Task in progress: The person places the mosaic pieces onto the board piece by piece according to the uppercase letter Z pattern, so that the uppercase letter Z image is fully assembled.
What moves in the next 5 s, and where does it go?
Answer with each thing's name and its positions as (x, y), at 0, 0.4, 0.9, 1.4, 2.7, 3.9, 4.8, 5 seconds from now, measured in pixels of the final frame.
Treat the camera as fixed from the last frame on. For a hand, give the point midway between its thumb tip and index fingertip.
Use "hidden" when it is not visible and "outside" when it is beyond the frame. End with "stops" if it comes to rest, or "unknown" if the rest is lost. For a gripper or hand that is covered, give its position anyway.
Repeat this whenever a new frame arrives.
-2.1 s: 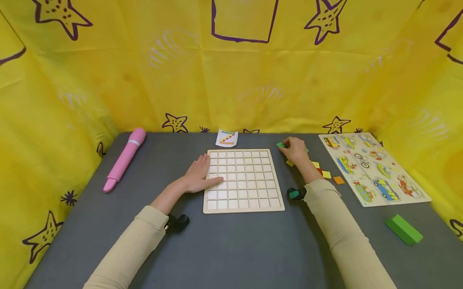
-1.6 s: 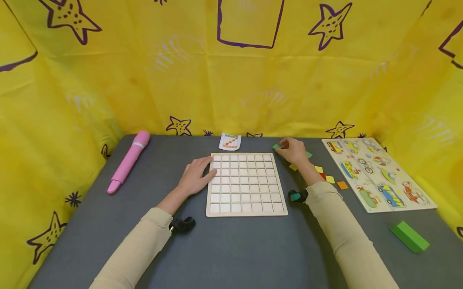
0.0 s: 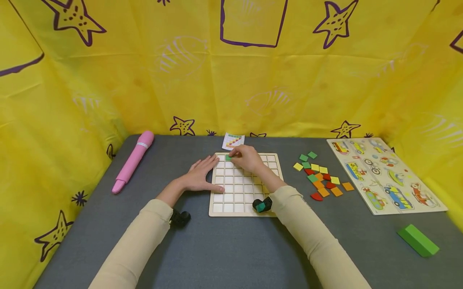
green square tile: (304, 157) (304, 157) (301, 156) (299, 156) (238, 157) stops
green square tile: (306, 165) (306, 165) (306, 165) (306, 165) (306, 165) (305, 163) (281, 154) (263, 155)
right hand: (227, 158) (230, 156) (286, 152) (298, 156) (235, 159) (303, 163) (282, 155) (264, 157)

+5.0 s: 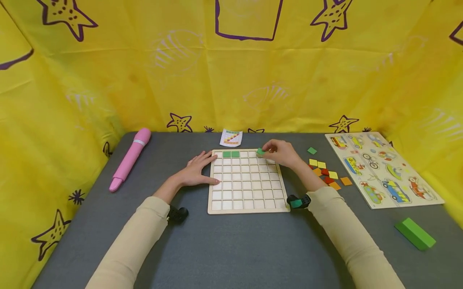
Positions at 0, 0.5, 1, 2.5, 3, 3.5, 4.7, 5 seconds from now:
green square tile: (260, 152) (243, 153) stops
green square tile: (312, 150) (312, 150) (312, 150) (266, 151) (253, 152) stops
green square tile: (311, 173) (311, 173) (311, 173) (311, 173) (311, 173) (311, 173) (301, 174) (298, 173)
right hand: (261, 154) (244, 155) (275, 147) (264, 151) (251, 155) (257, 150) (299, 176) (296, 174)

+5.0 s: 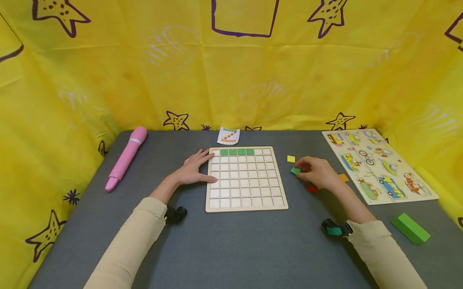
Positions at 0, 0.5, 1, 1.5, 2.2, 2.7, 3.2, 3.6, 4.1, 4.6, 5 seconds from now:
green square tile: (295, 170) (267, 156) (259, 151) stops
red quarter-circle tile: hidden hidden hidden hidden (302, 162) (297, 166) (296, 166) (288, 163) (265, 158) (260, 158) (259, 158)
right hand: (294, 172) (266, 158) (258, 153) (262, 149) (300, 163) (298, 166) (294, 169) (285, 167) (261, 162) (258, 158) (267, 155)

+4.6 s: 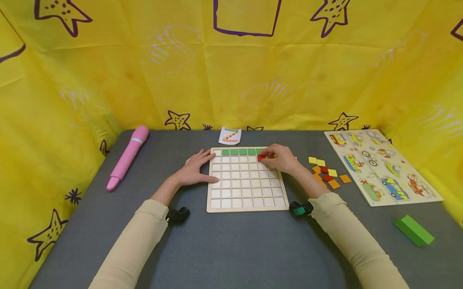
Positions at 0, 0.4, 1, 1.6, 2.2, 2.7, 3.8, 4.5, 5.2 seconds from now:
yellow square tile: hidden hidden (293, 159) (290, 159) (267, 157) (252, 158) stops
red quarter-circle tile: (324, 169) (324, 169) (324, 169) (324, 169) (324, 169) (324, 169) hidden (316, 170) (286, 164)
orange square tile: (317, 169) (317, 169) (317, 169) (317, 169) (317, 169) (317, 169) hidden (309, 169) (304, 167)
right hand: (259, 159) (269, 155) (291, 158) (289, 159) (266, 158) (251, 161) (305, 158) (313, 171) (284, 162)

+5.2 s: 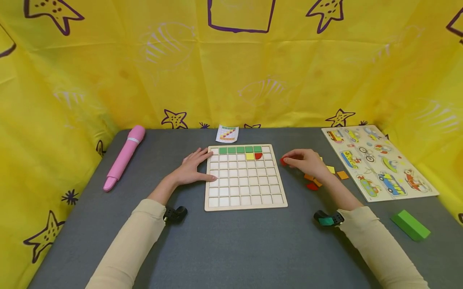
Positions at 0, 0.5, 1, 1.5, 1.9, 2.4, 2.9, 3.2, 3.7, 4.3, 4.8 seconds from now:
red quarter-circle tile: (284, 161) (252, 163) stops
yellow square tile: (310, 157) (310, 157) (310, 157) (310, 157) (308, 157) (307, 156) (299, 154) (285, 156) (250, 162) (241, 164) (242, 164)
right hand: (282, 159) (253, 160) (250, 162) (257, 160) (296, 157) (306, 156) (299, 156) (285, 157) (250, 166) (241, 167) (277, 171)

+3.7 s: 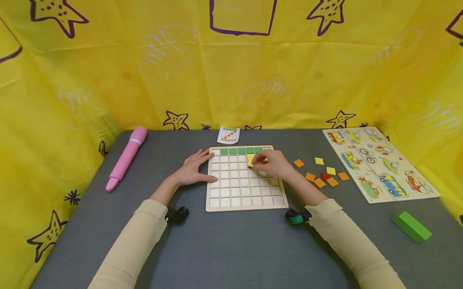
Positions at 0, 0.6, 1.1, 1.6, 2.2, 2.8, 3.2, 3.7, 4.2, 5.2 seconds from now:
red quarter-circle tile: (313, 188) (313, 188) (312, 188) (311, 187) (305, 188) (292, 183) (269, 178) (247, 173) stops
right hand: (251, 167) (243, 168) (278, 172) (311, 186) (305, 189) (291, 185) (267, 181) (244, 175) (242, 173) (276, 166)

